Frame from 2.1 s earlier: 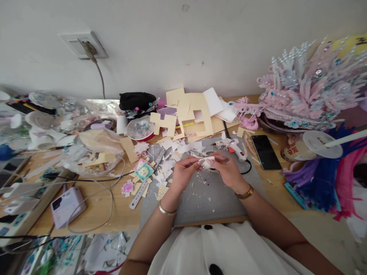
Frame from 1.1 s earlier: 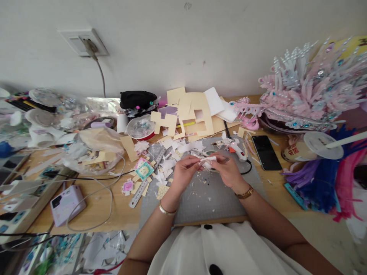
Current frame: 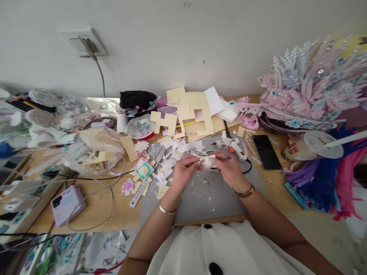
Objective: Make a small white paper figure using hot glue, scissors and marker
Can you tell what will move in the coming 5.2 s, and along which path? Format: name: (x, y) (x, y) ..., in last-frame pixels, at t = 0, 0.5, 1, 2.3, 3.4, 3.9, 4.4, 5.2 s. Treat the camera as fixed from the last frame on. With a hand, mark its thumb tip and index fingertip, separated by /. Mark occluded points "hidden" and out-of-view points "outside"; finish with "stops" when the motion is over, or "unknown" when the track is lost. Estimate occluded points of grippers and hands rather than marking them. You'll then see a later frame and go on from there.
white paper square: (208, 161) (207, 161) (209, 162) (206, 162) (206, 158) (204, 153) (206, 155) (207, 157)

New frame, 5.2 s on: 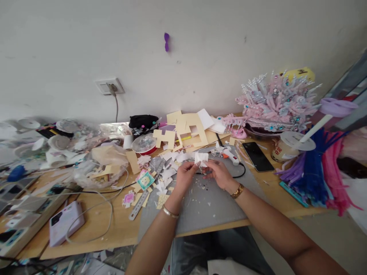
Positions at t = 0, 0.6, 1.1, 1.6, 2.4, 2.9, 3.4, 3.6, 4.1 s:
white paper square: (201, 159) (201, 159) (199, 158) (195, 158) (201, 167) (199, 157) (196, 165) stops
left hand: (200, 162)/(199, 168) (202, 163)/(200, 168) (203, 166)/(198, 160) (197, 160)/(194, 162) (198, 160)/(198, 169) (193, 152)/(200, 164) (188, 154)/(205, 165) (189, 155)/(203, 163) (188, 157)/(202, 162)
right hand: (202, 162)/(203, 165) (203, 162)/(204, 165) (203, 161)/(202, 161) (209, 157)/(209, 154) (205, 161)/(204, 163) (202, 155)/(203, 157) (205, 160)/(201, 157) (207, 161)/(200, 161) (206, 162)/(199, 162)

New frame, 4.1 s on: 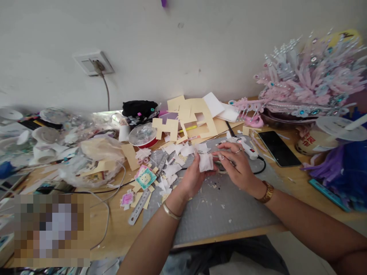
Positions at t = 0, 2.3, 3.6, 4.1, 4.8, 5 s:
white paper square: (206, 162) (186, 157) (204, 187) (201, 185) (198, 179) (198, 177)
left hand: (197, 151)/(214, 158) (179, 149)/(186, 157) (208, 200)/(196, 195) (195, 193)/(190, 192) (192, 194)/(184, 194) (183, 199)/(177, 194)
right hand: (221, 157)/(211, 157) (239, 181)/(233, 173) (228, 135)/(227, 131) (224, 158)/(217, 149) (204, 186)/(193, 176) (204, 188)/(193, 174)

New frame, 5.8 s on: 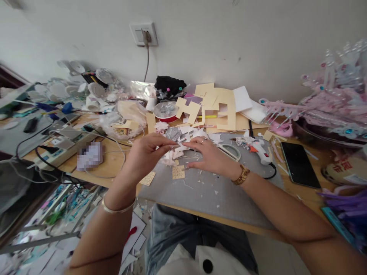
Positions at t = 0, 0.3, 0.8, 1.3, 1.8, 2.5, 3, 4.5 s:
white paper square: hidden hidden (212, 164) (213, 164) (218, 160) (219, 158) (215, 160) (212, 158)
left hand: (174, 145)/(177, 146) (193, 135)/(193, 136) (135, 119)/(136, 138) (181, 160)/(171, 133) (216, 165)/(215, 142) (229, 170)/(225, 155) (219, 169)/(217, 158) (208, 163)/(216, 142)
right hand: (184, 168)/(180, 145) (190, 155)/(189, 158) (221, 153)/(221, 157) (217, 152)/(219, 159) (226, 147)/(227, 155) (239, 142)/(234, 150) (232, 143)/(230, 151) (221, 154)/(214, 149)

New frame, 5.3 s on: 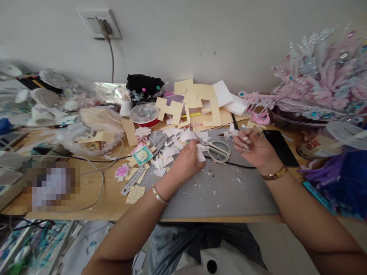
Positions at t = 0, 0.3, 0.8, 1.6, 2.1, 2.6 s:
white paper square: (201, 155) (199, 154) (192, 156) (180, 159) stops
white-handled scissors: (215, 150) (215, 150) (215, 150) (215, 150) (215, 150) (224, 158)
left hand: (200, 162)/(200, 143) (203, 162)/(201, 142) (207, 153)/(208, 151) (173, 124)/(169, 134) (116, 144)/(108, 142) (118, 172)/(115, 171)
right hand: (248, 133)/(247, 145) (229, 130)/(216, 139) (219, 146)/(203, 148) (222, 143)/(221, 142) (219, 154)/(216, 143) (230, 159)/(228, 149)

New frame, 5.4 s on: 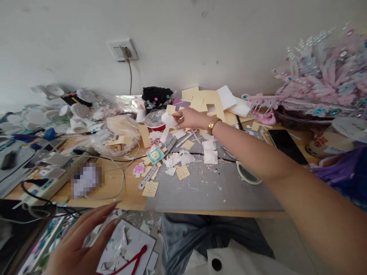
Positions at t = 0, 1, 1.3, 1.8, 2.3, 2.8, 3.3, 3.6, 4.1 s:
white paper square: (209, 145) (207, 138) (195, 135) (190, 136) (205, 129) (208, 140) (208, 140) (202, 145) (204, 142)
left hand: (118, 221)/(123, 205) (203, 151)/(202, 133) (199, 141)/(199, 141) (197, 142)/(194, 138) (193, 141)/(192, 141) (188, 136)/(190, 135) (186, 136)/(188, 132) (210, 153)/(202, 140) (176, 132)/(177, 130)
right hand: (180, 128)/(176, 123) (215, 138)/(212, 137) (211, 128)/(206, 127) (208, 130)/(204, 126) (209, 127)/(211, 131) (212, 138)/(214, 141) (213, 137)/(215, 142) (208, 142)/(209, 147) (210, 139)/(213, 145)

